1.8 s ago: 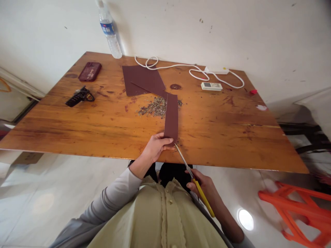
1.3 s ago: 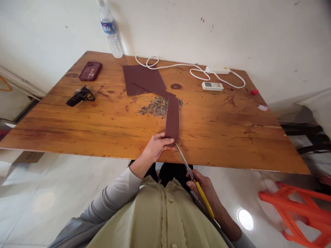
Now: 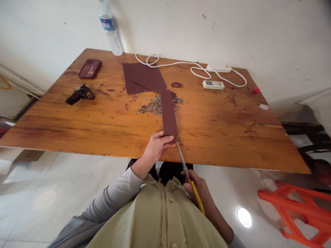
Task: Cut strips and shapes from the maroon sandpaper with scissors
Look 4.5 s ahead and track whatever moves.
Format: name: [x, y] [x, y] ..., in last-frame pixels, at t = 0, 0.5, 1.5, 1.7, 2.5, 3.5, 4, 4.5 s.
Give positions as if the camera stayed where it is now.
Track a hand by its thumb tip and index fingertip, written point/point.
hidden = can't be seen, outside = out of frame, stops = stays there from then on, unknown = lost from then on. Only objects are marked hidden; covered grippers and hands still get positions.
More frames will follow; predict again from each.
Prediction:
scissors with yellow and red handles: [189, 179] [195, 178] [191, 180] [189, 179] [193, 178] [196, 178] stops
right hand: [182, 180]/[181, 177] [185, 178]/[186, 174] [187, 181]/[180, 177] [182, 179]/[180, 177] [201, 176]/[181, 178] [187, 180]/[184, 174] [187, 178]/[188, 174] [186, 177]/[187, 176]

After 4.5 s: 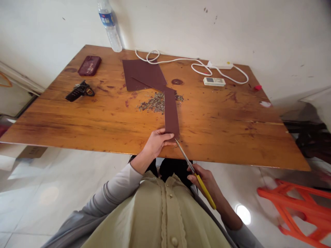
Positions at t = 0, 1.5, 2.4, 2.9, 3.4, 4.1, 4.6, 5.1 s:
long maroon sandpaper strip: [172, 114] [169, 116] [172, 112] [173, 117] [170, 116] [168, 112] [168, 110] [159, 105]
scissors with yellow and red handles: [195, 174] [189, 175] [191, 173] [191, 173] [190, 175] [187, 174] [185, 174] [184, 174]
left hand: [177, 136]/[173, 132] [177, 133]/[172, 131] [179, 136]/[175, 133] [178, 136]/[173, 133] [177, 135]/[172, 133] [177, 135]/[171, 133] [175, 129]/[171, 130] [170, 131]/[166, 133]
right hand: [186, 173]/[187, 173] [181, 176]/[180, 172] [183, 172]/[182, 169] [183, 172]/[184, 171] [186, 175]/[180, 171] [178, 172]/[179, 174] unknown

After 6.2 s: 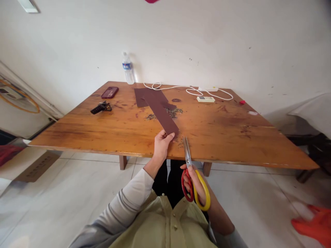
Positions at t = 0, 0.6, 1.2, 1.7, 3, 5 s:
long maroon sandpaper strip: [161, 114] [161, 122] [160, 119] [160, 116] [168, 115] [170, 114]
scissors with yellow and red handles: [191, 173] [185, 172] [186, 172] [186, 172] [190, 172] hidden
left hand: [176, 134]/[173, 133] [174, 132]/[169, 130] [174, 133]/[171, 131] [175, 134]/[173, 133] [174, 139]/[175, 132] [176, 140]/[175, 134]
right hand: [188, 165]/[181, 169] [182, 168]/[174, 167] [181, 169]/[176, 169] [181, 170]/[176, 169] [183, 171]/[180, 168] unknown

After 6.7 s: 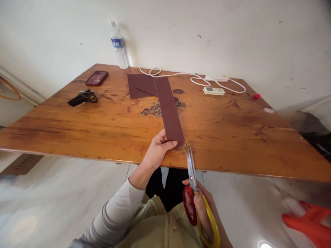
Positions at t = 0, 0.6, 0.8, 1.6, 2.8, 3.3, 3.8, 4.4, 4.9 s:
long maroon sandpaper strip: [170, 112] [187, 125] [185, 131] [178, 150] [172, 142] [176, 142] [168, 146] [169, 150] [168, 150]
scissors with yellow and red handles: [195, 192] [200, 188] [200, 189] [202, 208] [204, 192] [210, 168] [211, 169] [209, 148] [209, 151]
left hand: [182, 143]/[178, 134] [185, 159]/[187, 147] [185, 159]/[186, 144] [178, 128]/[176, 127] [177, 123]/[177, 120] [178, 126]/[174, 124] [181, 114]/[175, 117] [187, 121]/[183, 125] [187, 122]/[183, 124]
right hand: [193, 191]/[182, 186] [195, 187]/[184, 179] [192, 189]/[185, 181] [195, 215]/[183, 197] [199, 206]/[188, 193] [205, 164]/[188, 164] [213, 171]/[189, 163] [221, 141]/[193, 156] [212, 145]/[201, 168]

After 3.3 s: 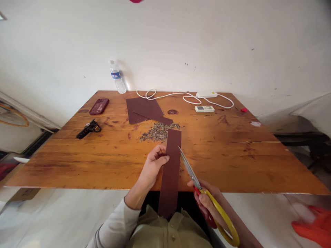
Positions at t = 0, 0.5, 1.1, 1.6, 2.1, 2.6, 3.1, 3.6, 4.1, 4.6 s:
long maroon sandpaper strip: [171, 172] [164, 179] [164, 183] [164, 183] [162, 178] [161, 172] [166, 168] [163, 170] stops
scissors with yellow and red handles: [202, 192] [202, 194] [195, 181] [197, 182] [190, 186] [186, 194] [189, 190] [189, 190] [195, 187] [192, 188]
left hand: [172, 157]/[168, 154] [173, 148]/[169, 149] [177, 156]/[175, 158] [178, 157]/[175, 157] [175, 150]/[172, 148] [165, 138]/[162, 139] [173, 158]/[170, 150] [171, 152]/[166, 148] [173, 158]/[172, 150] [173, 156]/[171, 151]
right hand: [196, 191]/[184, 187] [202, 199]/[185, 187] [201, 181]/[185, 186] [197, 180]/[192, 196] [191, 185]/[177, 183] [179, 195]/[172, 192] [184, 186]/[175, 187] [186, 189]/[176, 185] [193, 183]/[181, 181] [189, 184]/[183, 195]

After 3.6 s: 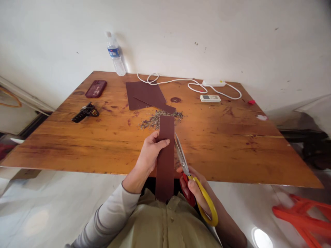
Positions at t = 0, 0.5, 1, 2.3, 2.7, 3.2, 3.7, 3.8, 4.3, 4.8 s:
scissors with yellow and red handles: [190, 178] [197, 176] [195, 178] [200, 171] [200, 170] [203, 169] [204, 168] stops
left hand: [174, 141]/[168, 137] [176, 148]/[175, 139] [177, 146]/[174, 140] [180, 152]/[178, 149] [180, 152]/[178, 150] [180, 152]/[180, 150] [181, 154]/[181, 150] [181, 154]/[182, 150] [181, 155]/[181, 152] [181, 155]/[181, 153]
right hand: [187, 178]/[176, 173] [195, 173]/[181, 170] [192, 174]/[184, 184] [198, 178]/[185, 165] [196, 176]/[186, 167] [197, 174]/[189, 169] [196, 171]/[192, 170] [197, 172]/[193, 170] [198, 173]/[190, 161] [199, 172]/[191, 161]

